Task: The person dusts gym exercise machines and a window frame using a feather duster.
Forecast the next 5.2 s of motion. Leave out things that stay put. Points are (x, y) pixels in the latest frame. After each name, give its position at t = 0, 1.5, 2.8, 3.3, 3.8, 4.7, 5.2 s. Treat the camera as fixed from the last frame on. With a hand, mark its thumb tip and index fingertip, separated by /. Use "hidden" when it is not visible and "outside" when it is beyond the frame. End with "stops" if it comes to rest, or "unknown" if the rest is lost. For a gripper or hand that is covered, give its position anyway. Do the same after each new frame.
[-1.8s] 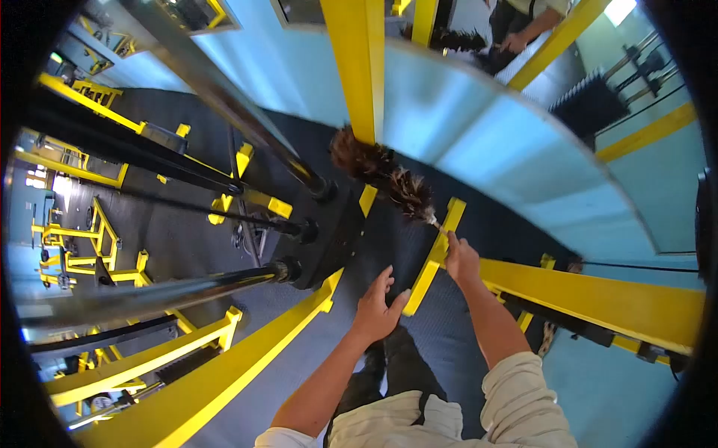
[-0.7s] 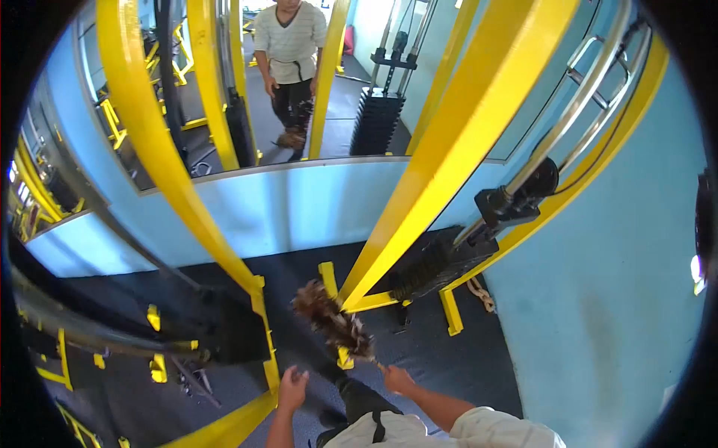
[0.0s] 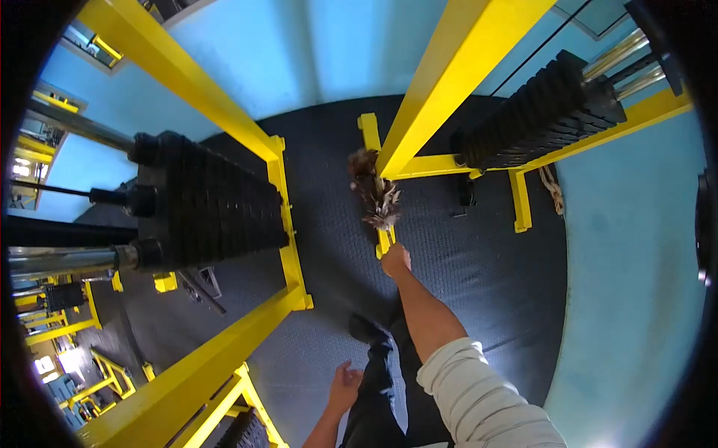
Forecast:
brown feather duster: (377, 195) hidden hidden (455, 157) (450, 230) (566, 218) (589, 247)

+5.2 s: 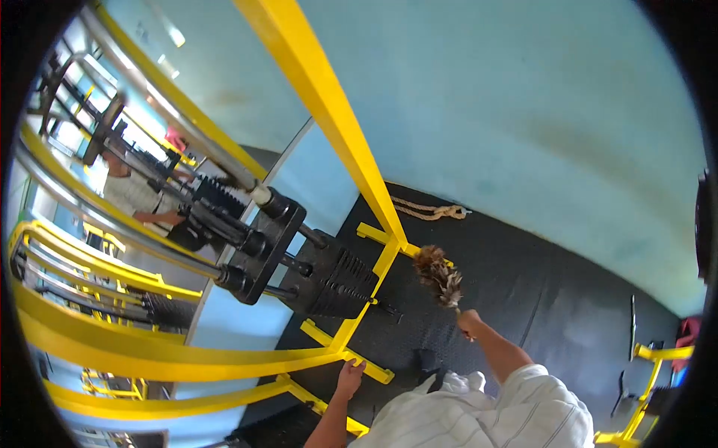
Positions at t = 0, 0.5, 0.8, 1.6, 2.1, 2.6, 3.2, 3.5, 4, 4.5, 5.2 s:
brown feather duster: (442, 280) (401, 267) (402, 235) (292, 13) hidden hidden (351, 119) (330, 105) (402, 222) (416, 251) (443, 245)
left hand: (366, 363)/(357, 362) (403, 344)/(398, 347) (407, 318)/(402, 321) (358, 129)/(317, 117) outside outside (324, 138)/(291, 136) (347, 169)/(316, 172) (372, 204)/(353, 202) (356, 214)/(347, 217) (392, 217)/(374, 223)
right hand: (457, 325)/(456, 332) (438, 292)/(439, 293) (429, 258)/(431, 258) outside unknown

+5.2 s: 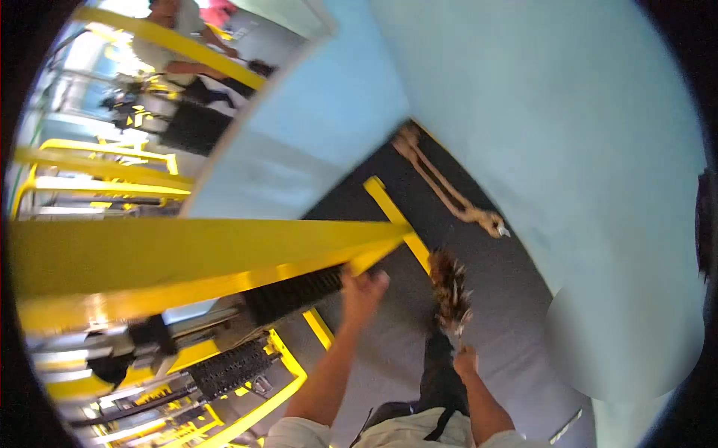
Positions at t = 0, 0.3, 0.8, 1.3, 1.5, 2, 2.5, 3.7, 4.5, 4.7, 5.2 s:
brown feather duster: (451, 297) (407, 332) (313, 432) outside outside outside hidden hidden hidden hidden hidden
left hand: (381, 280)/(356, 269) (387, 374)/(368, 358) (322, 442)/(335, 430) outside outside unknown
right hand: (459, 354)/(461, 352) (440, 350)/(454, 356) (380, 436)/(384, 423) outside outside unknown

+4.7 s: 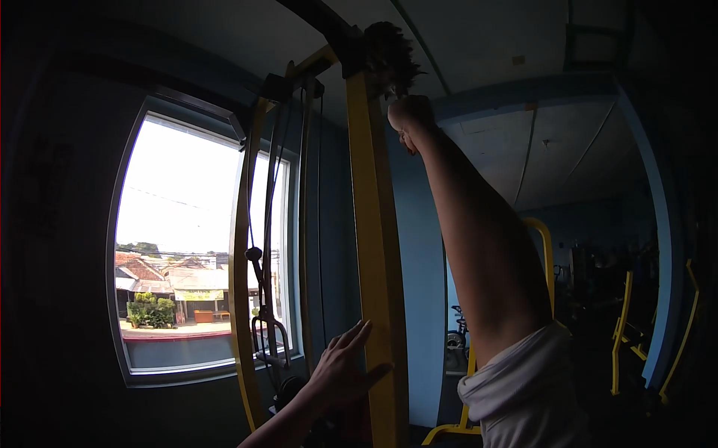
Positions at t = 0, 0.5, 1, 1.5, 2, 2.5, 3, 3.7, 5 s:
brown feather duster: (389, 65) (360, 57) (385, 375) outside outside outside hidden outside (218, 146)
left hand: (387, 368)/(363, 321) (346, 366)/(319, 314) (367, 387)/(323, 346) (383, 431)/(355, 404) outside outside outside unknown
right hand: (396, 111)/(392, 117) (392, 133)/(395, 133) (501, 402)/(487, 392) outside outside unknown

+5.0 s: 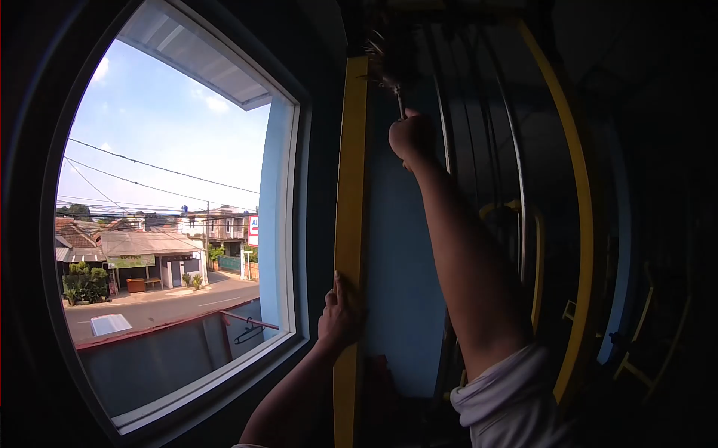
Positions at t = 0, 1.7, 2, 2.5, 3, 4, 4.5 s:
brown feather duster: (387, 54) (275, 195) (286, 296) (434, 314) outside outside outside
left hand: (366, 311)/(334, 275) (331, 317)/(324, 292) (284, 333)/(282, 321) (313, 363)/(309, 344) outside outside outside
right hand: (402, 124)/(396, 120) (282, 146)/(291, 128) (319, 311)/(325, 303) (412, 413)/(423, 397) outside outside outside

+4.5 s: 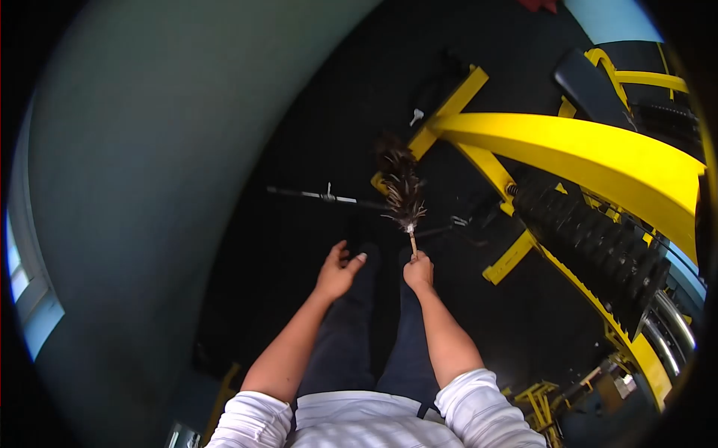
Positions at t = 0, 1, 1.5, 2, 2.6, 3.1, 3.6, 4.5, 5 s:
brown feather duster: (402, 188) (439, 335) (483, 391) (509, 397) (582, 387) (631, 337) (645, 308) (631, 320) (646, 313)
left hand: (362, 258)/(342, 243) (389, 299)/(370, 282) (492, 379)/(491, 360) (534, 382)/(526, 370) (579, 377)/(571, 371) (606, 346)/(601, 343) (629, 307)/(623, 303) (631, 320)/(635, 301) (648, 318)/(654, 302)
right hand: (414, 257)/(413, 256) (441, 395)/(442, 391) (440, 428)/(439, 422) (467, 423)/(464, 419) (553, 410)/(550, 409) (616, 359)/(615, 354) (634, 338)/(632, 334) (620, 345)/(618, 343) (633, 336)/(632, 336)

